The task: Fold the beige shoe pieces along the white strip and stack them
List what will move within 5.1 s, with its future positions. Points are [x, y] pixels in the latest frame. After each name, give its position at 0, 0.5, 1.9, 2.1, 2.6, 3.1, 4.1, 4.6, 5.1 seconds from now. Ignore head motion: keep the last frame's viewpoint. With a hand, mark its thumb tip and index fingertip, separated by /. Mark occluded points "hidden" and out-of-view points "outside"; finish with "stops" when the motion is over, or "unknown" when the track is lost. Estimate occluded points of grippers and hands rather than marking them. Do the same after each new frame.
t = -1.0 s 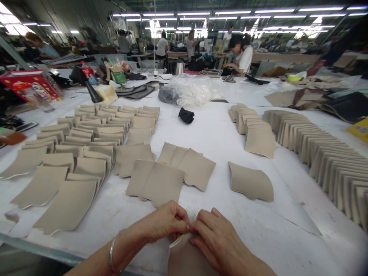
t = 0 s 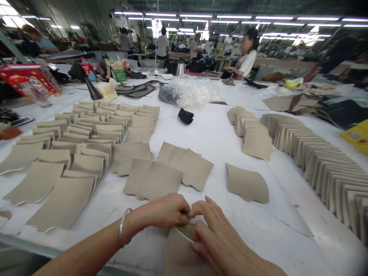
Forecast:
beige shoe piece: [184, 255] [187, 256] [197, 264] [198, 265] [203, 267] [204, 266] [205, 266] [198, 255] [196, 254]
left hand: [187, 218]/[183, 225] [176, 241]/[183, 241] [188, 236]/[195, 246] [189, 237]/[197, 247] [193, 240]/[199, 245] [199, 241]/[206, 247] [209, 238]/[212, 247] [191, 230]/[193, 238] [191, 228]/[192, 237]
right hand: [197, 236]/[197, 241] [196, 234]/[191, 236] [201, 239]/[200, 238] [203, 243]/[202, 243] [205, 241]/[206, 241] [214, 248]/[214, 245] [210, 236]/[216, 247] [216, 240]/[215, 232] [223, 235]/[213, 230]

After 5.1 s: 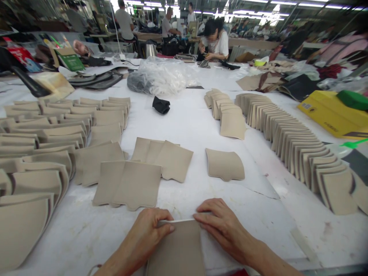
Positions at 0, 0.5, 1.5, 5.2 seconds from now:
beige shoe piece: [178, 250] [180, 248] [182, 248] [229, 163]
beige shoe piece: [138, 185] [138, 185] [138, 185] [162, 258]
left hand: [171, 225]/[174, 233] [170, 227]/[172, 233] [165, 225]/[165, 233] [159, 234]/[163, 235]
right hand: [203, 222]/[194, 220] [212, 209]/[212, 212] [178, 228]/[183, 229] [166, 233]/[170, 237]

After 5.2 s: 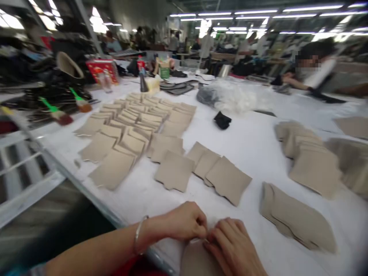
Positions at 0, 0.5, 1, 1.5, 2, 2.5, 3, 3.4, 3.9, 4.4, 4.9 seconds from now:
beige shoe piece: [198, 261] [210, 267] [211, 261] [215, 269] [217, 271] outside outside outside outside [230, 275] outside
left hand: [203, 237]/[207, 241] [208, 229]/[208, 238] [214, 227]/[211, 238] [205, 236]/[205, 247] [206, 237]/[214, 249] [219, 243]/[224, 257] [219, 244]/[228, 257] [233, 251]/[232, 262] [238, 259]/[238, 267] [223, 243]/[228, 247] [226, 242]/[224, 253]
right hand: [212, 241]/[214, 248] [213, 243]/[218, 249] [225, 244]/[225, 256] [221, 245]/[221, 249] [224, 243]/[226, 251] [231, 254]/[233, 248] [238, 260]/[243, 261] [242, 263]/[247, 264] [246, 265]/[253, 267] [253, 260]/[258, 266] [244, 255]/[250, 274]

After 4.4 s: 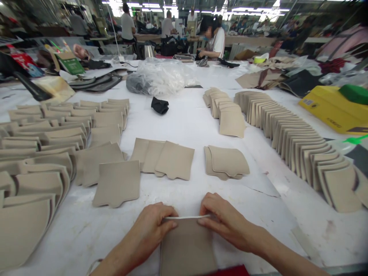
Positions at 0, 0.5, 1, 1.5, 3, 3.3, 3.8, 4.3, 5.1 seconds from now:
beige shoe piece: [187, 247] [190, 249] [190, 223] [244, 170] [236, 165] stops
beige shoe piece: [175, 161] [175, 161] [175, 161] [178, 161] [168, 247] [173, 247] [167, 249] [172, 246] [174, 249]
left hand: [176, 224]/[182, 223] [176, 223]/[178, 233] [175, 212]/[176, 218] [173, 163]/[167, 145] [166, 220]/[166, 225] [164, 222]/[172, 226] [162, 215]/[168, 219] [168, 214]/[167, 225] [156, 229]/[151, 243]
right hand: [200, 219]/[204, 221] [193, 221]/[202, 231] [204, 215]/[209, 220] [251, 149]/[243, 145] [174, 224]/[173, 225] [174, 221]/[175, 222] [173, 235]/[176, 234] [182, 224]/[177, 233] [180, 219]/[178, 227]

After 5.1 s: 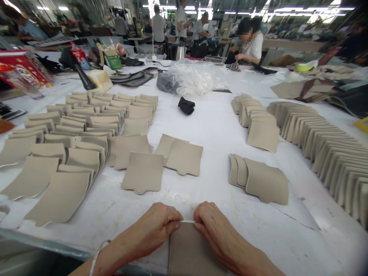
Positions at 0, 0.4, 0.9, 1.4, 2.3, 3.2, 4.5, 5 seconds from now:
beige shoe piece: [191, 250] [192, 252] [199, 253] [199, 255] [203, 258] [203, 256] hidden [281, 190]
beige shoe piece: [185, 158] [185, 158] [185, 158] [185, 158] [185, 158] [185, 158] [185, 158] [196, 169]
left hand: [177, 225]/[172, 237] [186, 227]/[189, 235] [192, 227]/[202, 237] [194, 226]/[206, 237] [207, 230]/[205, 240] [206, 228]/[207, 239] [185, 185]/[192, 175] [183, 182]/[194, 178]
right hand: [201, 222]/[199, 230] [201, 222]/[200, 231] [214, 235]/[211, 225] [213, 235]/[210, 231] [213, 234]/[218, 233] [214, 231]/[217, 237] unknown

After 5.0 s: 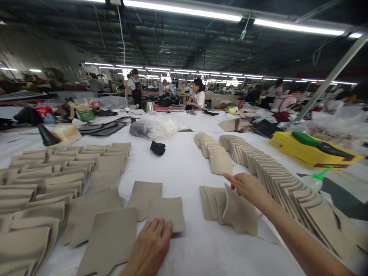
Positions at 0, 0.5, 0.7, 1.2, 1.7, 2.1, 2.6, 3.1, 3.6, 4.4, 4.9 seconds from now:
beige shoe piece: [167, 215] [167, 271] outside outside outside outside outside outside outside outside outside
left hand: [158, 235]/[170, 225] outside/[171, 270] [157, 252]/[162, 255] [161, 275]/outside outside outside [153, 266]/[155, 272] outside outside outside outside
right hand: [226, 177]/[234, 193] [186, 251]/[184, 249] [183, 268]/[179, 265] [182, 275]/[168, 271] outside outside outside outside outside outside outside

